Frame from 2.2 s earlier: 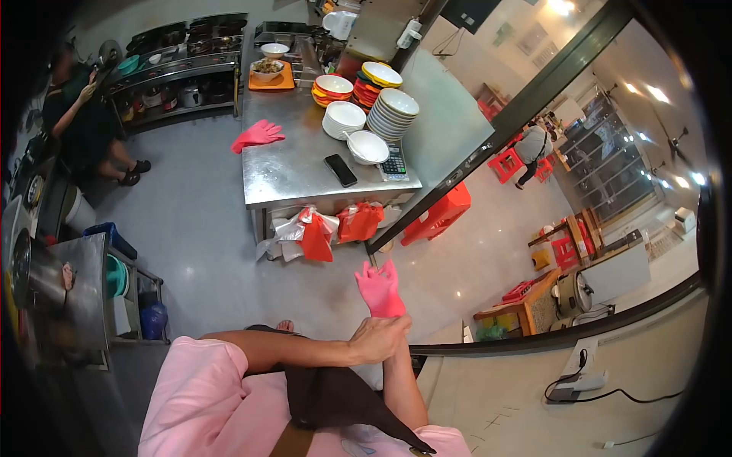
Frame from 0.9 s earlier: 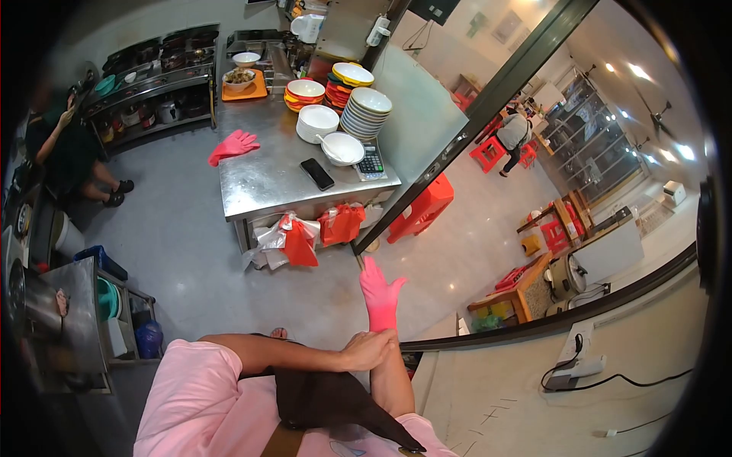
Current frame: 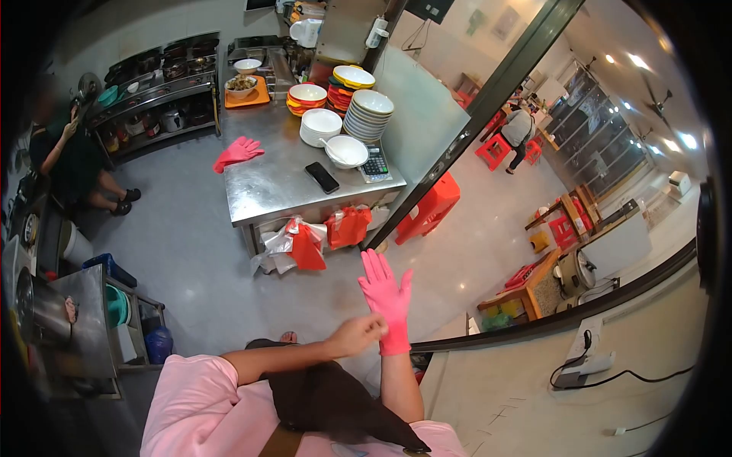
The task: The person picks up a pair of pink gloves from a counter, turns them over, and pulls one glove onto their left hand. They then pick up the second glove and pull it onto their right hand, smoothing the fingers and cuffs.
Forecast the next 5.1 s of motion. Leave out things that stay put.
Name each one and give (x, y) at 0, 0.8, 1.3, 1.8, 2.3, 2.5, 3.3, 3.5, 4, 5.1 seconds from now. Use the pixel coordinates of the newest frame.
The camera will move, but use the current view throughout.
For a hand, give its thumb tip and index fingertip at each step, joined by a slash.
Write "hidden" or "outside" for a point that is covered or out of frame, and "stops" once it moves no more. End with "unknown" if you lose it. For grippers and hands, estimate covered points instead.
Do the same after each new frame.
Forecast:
pink rubber glove: (389, 304) (378, 311) (376, 314) (388, 313) (390, 313) (390, 313) (394, 315) (396, 313) (390, 314) (387, 309)
left hand: (382, 329)/(381, 328) (337, 299)/(335, 295) (333, 302)/(331, 298) (325, 303)/(324, 307) (347, 296)/(342, 297) (346, 300)/(342, 299) (346, 305)/(345, 303) (347, 304)/(342, 304) (346, 302)/(344, 297) (348, 298)/(349, 292)
right hand: (415, 271)/(382, 253) (392, 272)/(356, 257) (370, 284)/(346, 265) (395, 279)/(360, 268) (410, 276)/(373, 260) (407, 276)/(371, 260) (405, 280)/(374, 263) (404, 279)/(374, 261) (399, 286)/(372, 263) (395, 282)/(376, 259)

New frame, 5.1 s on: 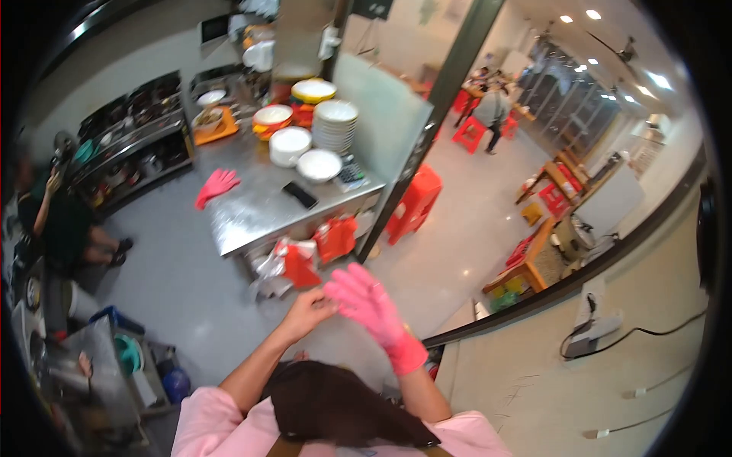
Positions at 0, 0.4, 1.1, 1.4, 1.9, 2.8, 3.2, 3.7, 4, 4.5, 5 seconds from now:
pink rubber glove: (375, 312) (377, 311) (381, 310) (385, 309) (402, 298) (405, 302) (402, 307) (401, 312) (398, 315) (414, 299) (416, 308)
left hand: (337, 308)/(338, 302) (336, 305)/(336, 303) (347, 294)/(345, 295) (359, 302)/(358, 304) (391, 353)/(389, 353) (387, 338)/(383, 341) (362, 286)/(359, 282) (356, 297)/(353, 295) (346, 284)/(344, 286) (398, 347)/(397, 349) (400, 372)/(395, 372)

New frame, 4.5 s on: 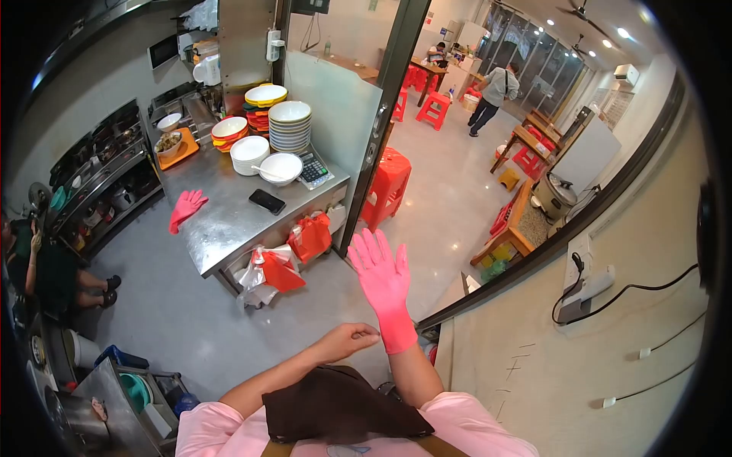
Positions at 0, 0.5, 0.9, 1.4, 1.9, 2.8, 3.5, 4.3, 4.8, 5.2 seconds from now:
pink rubber glove: (385, 288) (390, 296) (387, 301) (388, 297) (371, 301) (350, 315) (342, 316) (334, 322) stops
left hand: (378, 338)/(379, 340) (387, 363)/(382, 363) (386, 370)/(384, 372) (385, 348)/(385, 349) (330, 272)/(333, 274) (297, 274)/(300, 276) (299, 278)/(302, 277) (277, 265)/(279, 265) (310, 293)/(309, 290) (294, 283)/(295, 280)
right hand: (406, 247)/(379, 230) (418, 255)/(388, 240) (413, 261)/(383, 246) (407, 257)/(378, 244) (386, 258)/(352, 246) (347, 278)/(320, 269) (341, 283)/(318, 272) (318, 292)/(290, 283) (317, 293)/(298, 288) (309, 288)/(289, 285)

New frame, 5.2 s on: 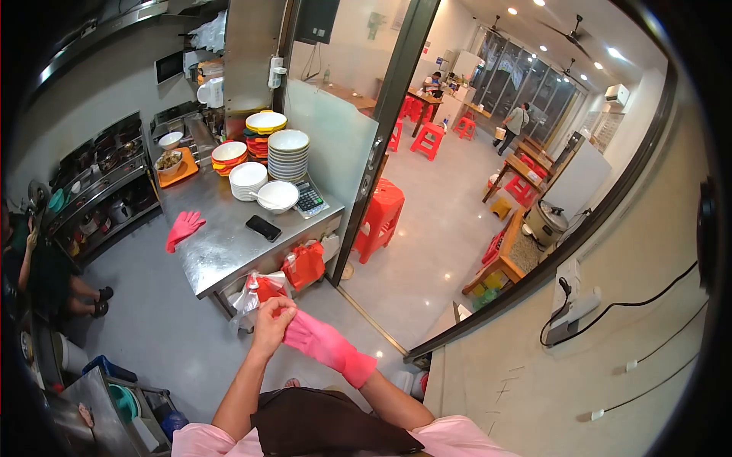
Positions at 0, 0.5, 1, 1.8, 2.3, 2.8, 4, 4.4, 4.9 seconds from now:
pink rubber glove: (327, 345) (344, 334) (340, 341) (340, 342) (321, 347) (300, 343) (264, 337) (208, 330) (152, 323)
left hand: (289, 308)/(290, 305) (290, 315)/(302, 304) (283, 313)/(303, 300) (281, 307)/(284, 303) (273, 307)/(273, 303) (262, 303)/(263, 300) (211, 293)/(213, 291) (125, 299)/(123, 294) (76, 311)/(76, 314)
right hand: (304, 313)/(285, 311) (327, 293)/(299, 287) (318, 301)/(291, 294) (308, 308)/(282, 304) (299, 335)/(287, 319) (297, 346)/(284, 329) (283, 325)/(277, 323) (183, 309)/(182, 311) (108, 283)/(108, 286)

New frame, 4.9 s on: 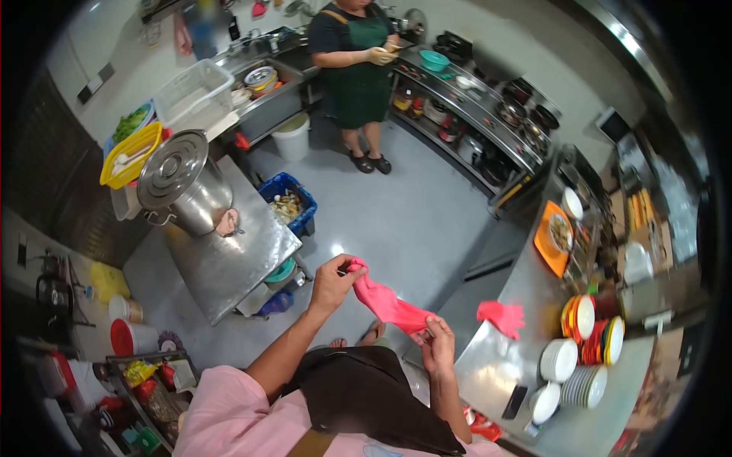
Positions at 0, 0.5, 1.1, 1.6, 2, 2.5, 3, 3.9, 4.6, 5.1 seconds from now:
pink rubber glove: (389, 304) (387, 231) (292, 203) stops
pink rubber glove: (501, 316) (501, 316) (501, 316) (501, 316) (501, 316) (507, 319) (561, 303) (596, 237) (570, 217) (548, 237)
left hand: (364, 271)/(359, 265) (296, 268)/(286, 266) (293, 278)/(287, 278) (348, 279)/(352, 280) (335, 283)/(333, 289) (365, 307)/(359, 310) (392, 292)/(389, 290) (353, 319)/(348, 317) (537, 250)/(534, 200) (565, 251)/(567, 243)
right hand: (431, 317)/(427, 318) (375, 192)/(375, 196) (314, 189)/(313, 192) (468, 273)/(467, 274) (487, 326)/(485, 328) (484, 312)/(491, 308) (585, 303)/(582, 301) (622, 231)/(619, 233) (594, 210)/(593, 214) (582, 228)/(580, 224)

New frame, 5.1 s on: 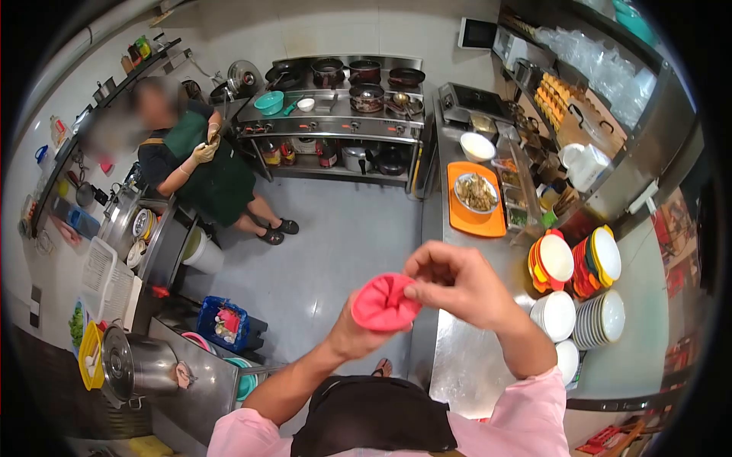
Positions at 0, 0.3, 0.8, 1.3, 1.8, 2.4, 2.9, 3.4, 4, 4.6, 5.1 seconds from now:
pink rubber glove: (385, 303) (373, 336) (372, 333) (318, 299) (141, 352) (74, 351) (333, 314) (335, 326) (308, 359) outside outside
left hand: (411, 318)/(414, 298) (434, 399)/(415, 396) (423, 410)/(408, 401) (247, 298)/(272, 317) (87, 274)/(106, 280) (75, 275)/(74, 282) (339, 301)/(340, 284) (348, 326)/(330, 284) (291, 397)/(293, 387) outside outside
right hand: (408, 288)/(407, 278) (465, 411)/(443, 386) (491, 369)/(477, 332) (517, 289)/(516, 275) (458, 301)/(452, 284) (464, 299)/(455, 285) (379, 308)/(373, 307) (339, 306)/(342, 311) (296, 383)/(298, 377) outside outside

